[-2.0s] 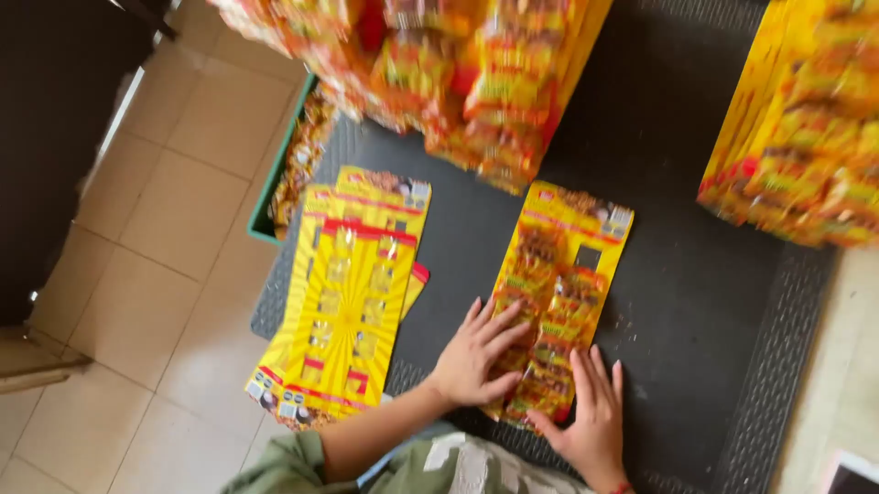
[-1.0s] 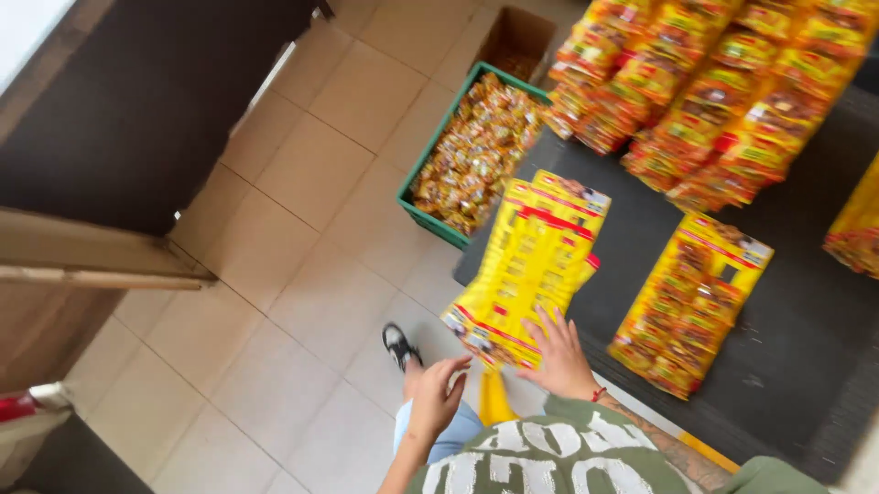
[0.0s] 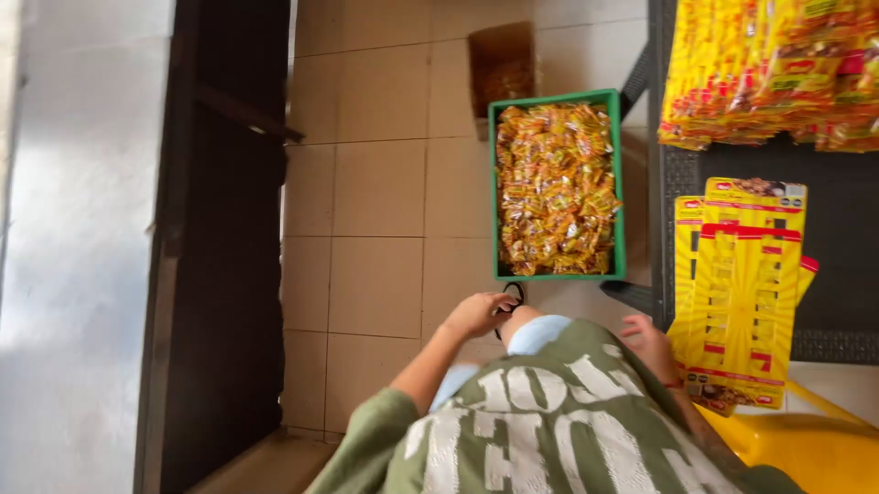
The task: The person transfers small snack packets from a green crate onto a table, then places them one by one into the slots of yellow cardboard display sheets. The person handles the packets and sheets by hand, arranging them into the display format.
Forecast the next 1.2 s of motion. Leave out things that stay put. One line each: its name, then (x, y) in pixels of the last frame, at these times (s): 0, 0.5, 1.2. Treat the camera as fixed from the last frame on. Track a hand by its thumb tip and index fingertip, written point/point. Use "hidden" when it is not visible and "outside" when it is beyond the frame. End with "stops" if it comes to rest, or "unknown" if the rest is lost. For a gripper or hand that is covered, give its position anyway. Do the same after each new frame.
green plastic crate: (556, 185) (556, 185) (569, 173)
left hand: (507, 316)/(514, 304) (487, 157)/(488, 149) (551, 109)/(550, 97)
right hand: (615, 341)/(622, 321) (558, 300)/(569, 306) (563, 286)/(558, 288)

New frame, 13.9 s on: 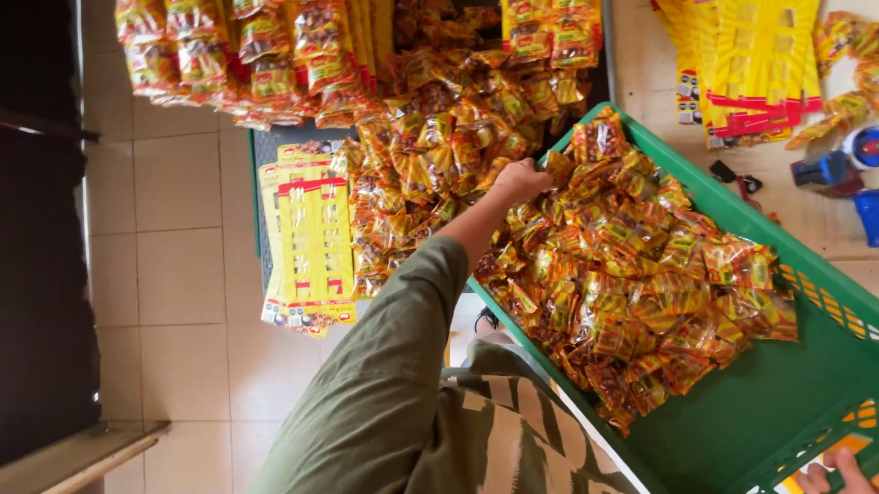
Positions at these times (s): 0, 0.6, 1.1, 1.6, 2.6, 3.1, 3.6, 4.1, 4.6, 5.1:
green plastic crate: (687, 316) (417, 302) (44, 375) (113, 288) (237, 166) stops
left hand: (547, 177)/(531, 154) (323, 226)/(323, 197) outside (125, 402)/(115, 410) (275, 258)/(286, 258) (131, 319)/(140, 320) (252, 262)/(265, 253) (369, 197)/(356, 164) (371, 185)/(362, 157) (371, 187)/(365, 157)

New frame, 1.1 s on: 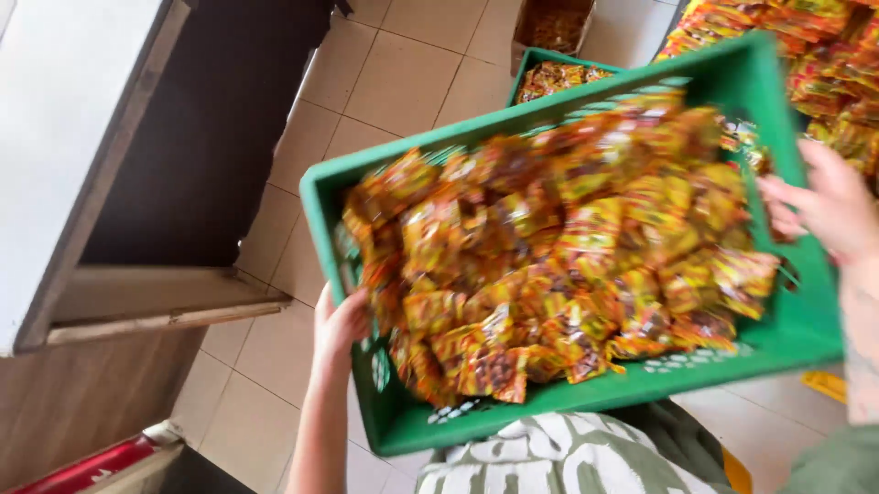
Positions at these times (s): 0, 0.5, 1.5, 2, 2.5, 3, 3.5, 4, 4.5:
green plastic crate: (563, 254) (434, 175) (556, 108) stops
left hand: (368, 292)/(357, 293) (362, 281)/(355, 285) (532, 211)/(531, 215) (396, 207)/(397, 212) (655, 221)/(660, 216) (789, 210)/(779, 168) (807, 199)/(790, 164) (812, 201)/(801, 166) (782, 184)/(780, 160)
right hand: (761, 186)/(768, 166) (508, 98)/(516, 83) (517, 143)/(512, 136) (523, 334)/(532, 327) (686, 423)/(698, 423) (766, 387)/(764, 396) (734, 351)/(730, 354) (792, 358)/(782, 356) (837, 388)/(815, 378)

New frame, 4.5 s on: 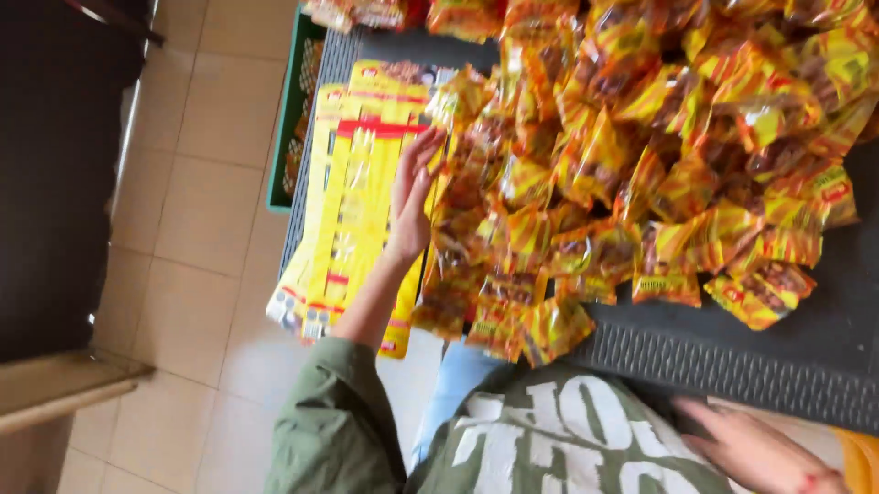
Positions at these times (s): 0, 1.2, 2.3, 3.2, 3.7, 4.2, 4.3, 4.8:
yellow display sheet with snack packets: (460, 295) (507, 304) (525, 216) (662, 150) (663, 157) (687, 165) stops
small yellow snack packet: hidden hidden hidden hidden outside (721, 267) (711, 237) (725, 188)
left hand: (428, 175)/(436, 137) (513, 373)/(525, 300) (486, 206)/(515, 193) (633, 306)/(676, 297) (650, 356)/(686, 304) (707, 265)/(694, 241) (692, 270)/(668, 243) (741, 145)/(729, 144)
right hand: (670, 425)/(654, 408) (575, 351)/(552, 335) (590, 308)/(522, 295) (810, 166)/(805, 146) outside (755, 251)/(762, 235) (739, 247)/(745, 235) (744, 140)/(753, 138)

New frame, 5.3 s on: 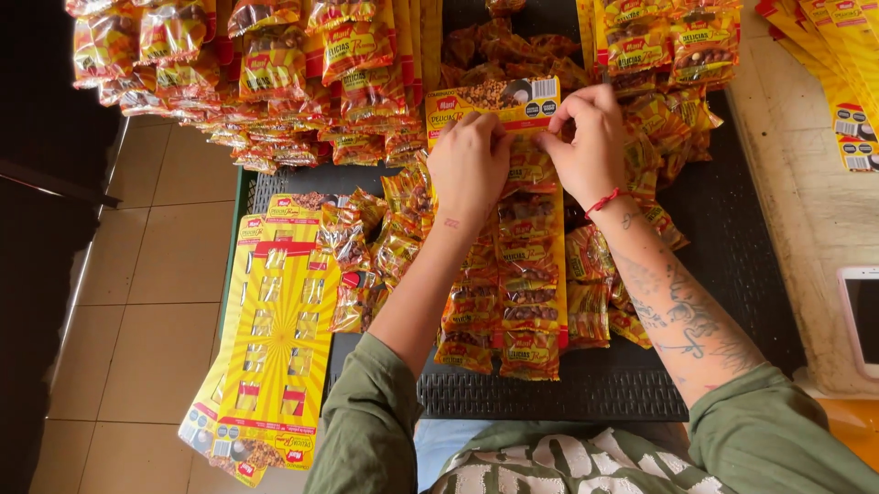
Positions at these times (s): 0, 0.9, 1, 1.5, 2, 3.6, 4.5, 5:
yellow display sheet with snack packets: (497, 226) (523, 203) (544, 155) outside (659, 6) hidden hidden hidden
empty yellow display sheet: (275, 350) (275, 350) (275, 350) (275, 350) (275, 350) (300, 384) hidden hidden
small yellow snack packet: (529, 162) (564, 162) (586, 88) outside hidden hidden hidden hidden
left hand: (507, 136)/(496, 145) (477, 232)/(472, 219) (494, 174)/(490, 168) outside (307, 239)/(297, 225) (213, 341)/(210, 327) (384, 401)/(329, 357) (404, 378)/(407, 297)
right hand: (541, 134)/(556, 134) (595, 339)/(572, 208) (598, 333)/(606, 229) (707, 47)/(731, 6) (601, 187)/(625, 153) (335, 373)/(322, 377) unknown

